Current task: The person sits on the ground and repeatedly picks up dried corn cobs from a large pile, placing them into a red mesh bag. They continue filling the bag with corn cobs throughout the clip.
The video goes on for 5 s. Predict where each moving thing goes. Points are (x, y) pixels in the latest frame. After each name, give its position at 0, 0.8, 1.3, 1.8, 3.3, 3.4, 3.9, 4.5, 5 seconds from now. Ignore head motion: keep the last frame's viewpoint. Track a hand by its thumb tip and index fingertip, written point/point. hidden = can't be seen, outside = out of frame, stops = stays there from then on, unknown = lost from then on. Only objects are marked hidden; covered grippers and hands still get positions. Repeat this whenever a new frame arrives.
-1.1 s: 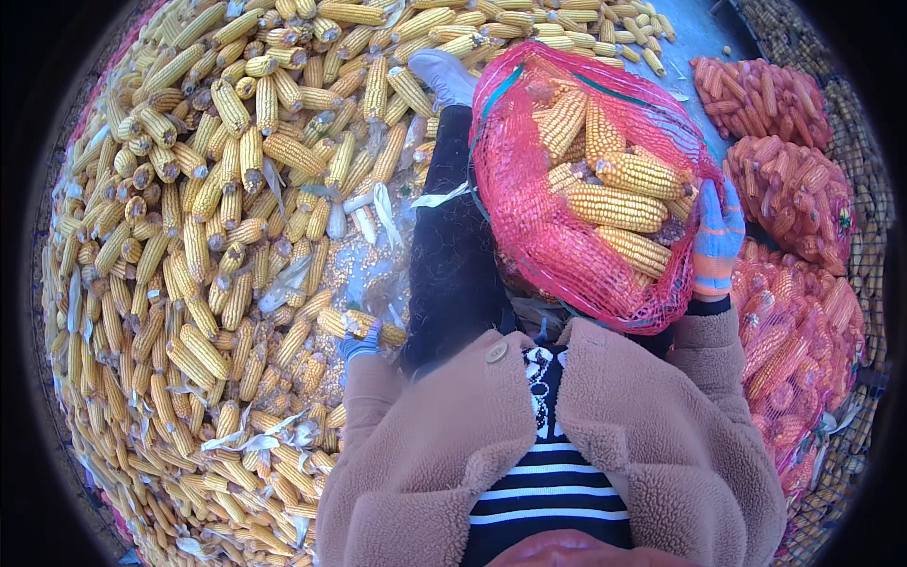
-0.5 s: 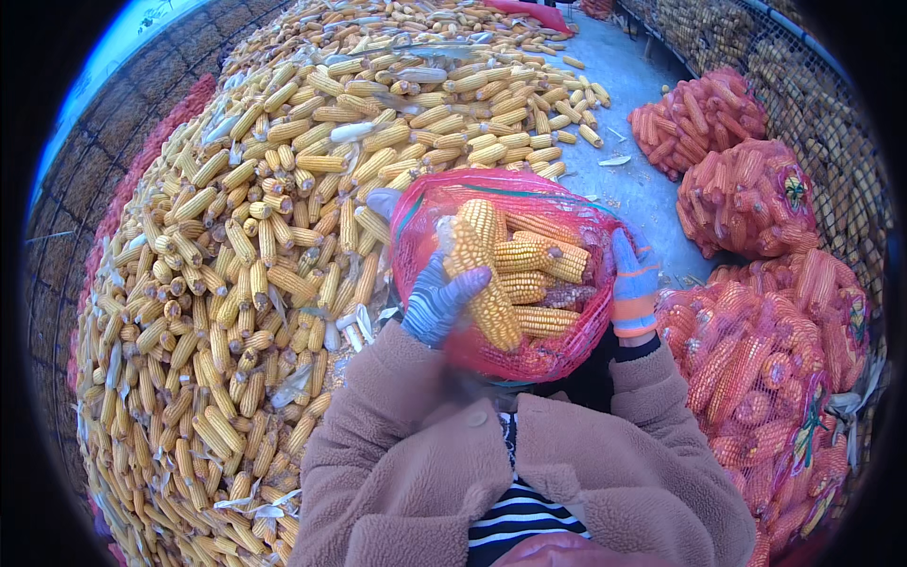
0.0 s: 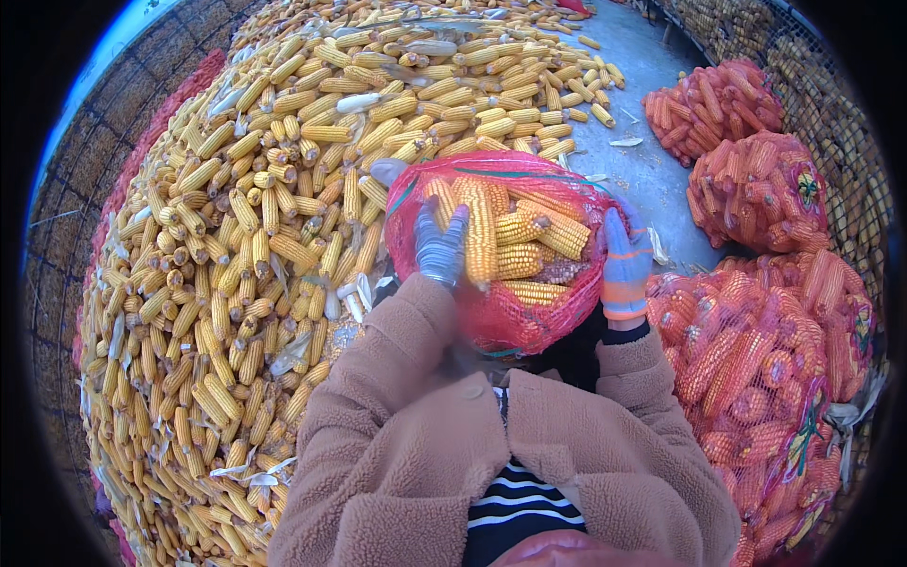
open red mesh bag of corn: (503, 252) (511, 254) (504, 254) (500, 244) (487, 242) (486, 244) (489, 246) (494, 248) (516, 244)
yellow corn cob: (478, 234) (423, 243) (423, 243) (423, 243) (423, 243) (423, 243) (423, 243) (423, 243) hidden
left hand: (463, 213)/(431, 200) (414, 258)/(406, 242) (395, 258)/(389, 254) (381, 212)/(394, 205) (377, 250)/(400, 228) (370, 250)/(392, 232) (380, 252)/(408, 231) (367, 260)/(398, 232) (355, 313)/(349, 299)
right hand: (608, 218)/(605, 203) (650, 220)/(647, 204) (637, 228)/(636, 214) (646, 201)/(649, 186) (471, 212)/(461, 200) (475, 232)/(470, 206) (494, 235)/(496, 214) (490, 275)/(486, 246) (568, 217)/(570, 185)

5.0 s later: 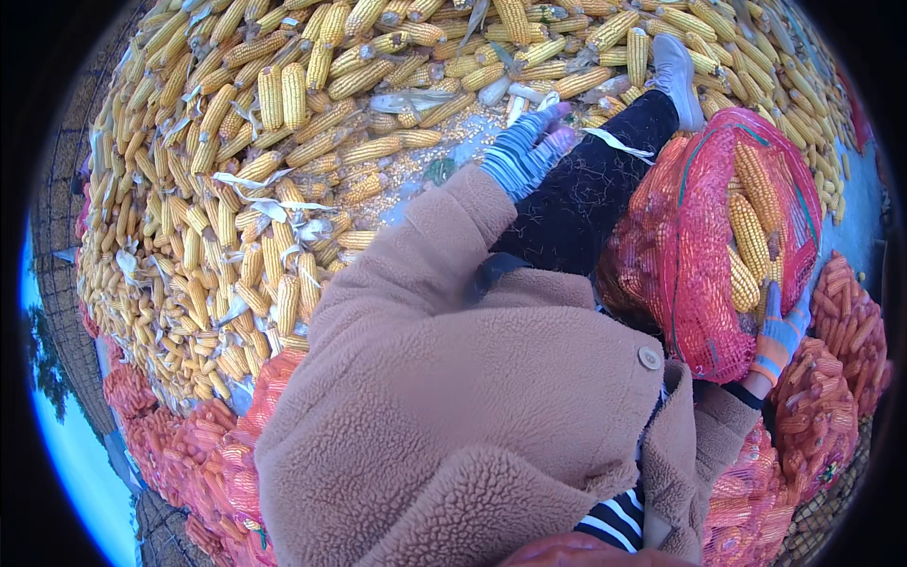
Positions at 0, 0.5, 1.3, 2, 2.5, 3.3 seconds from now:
open red mesh bag of corn: (716, 241) (728, 244) (742, 242) (729, 242) (748, 240) (748, 240)
corn cob in pale husk: hidden (426, 294) (434, 286) (477, 112) (784, 256) (758, 308)
left hand: (564, 142)/(560, 118) (379, 307)/(363, 307) (420, 299)/(405, 304) (456, 171)/(489, 175) (779, 346)/(762, 320) (789, 364)/(762, 359)
right hand: (774, 291)/(797, 279) (785, 303)/(799, 279) (790, 288)/(814, 292) (790, 311)/(814, 310) (720, 355)/(734, 344) (714, 376)/(700, 375)

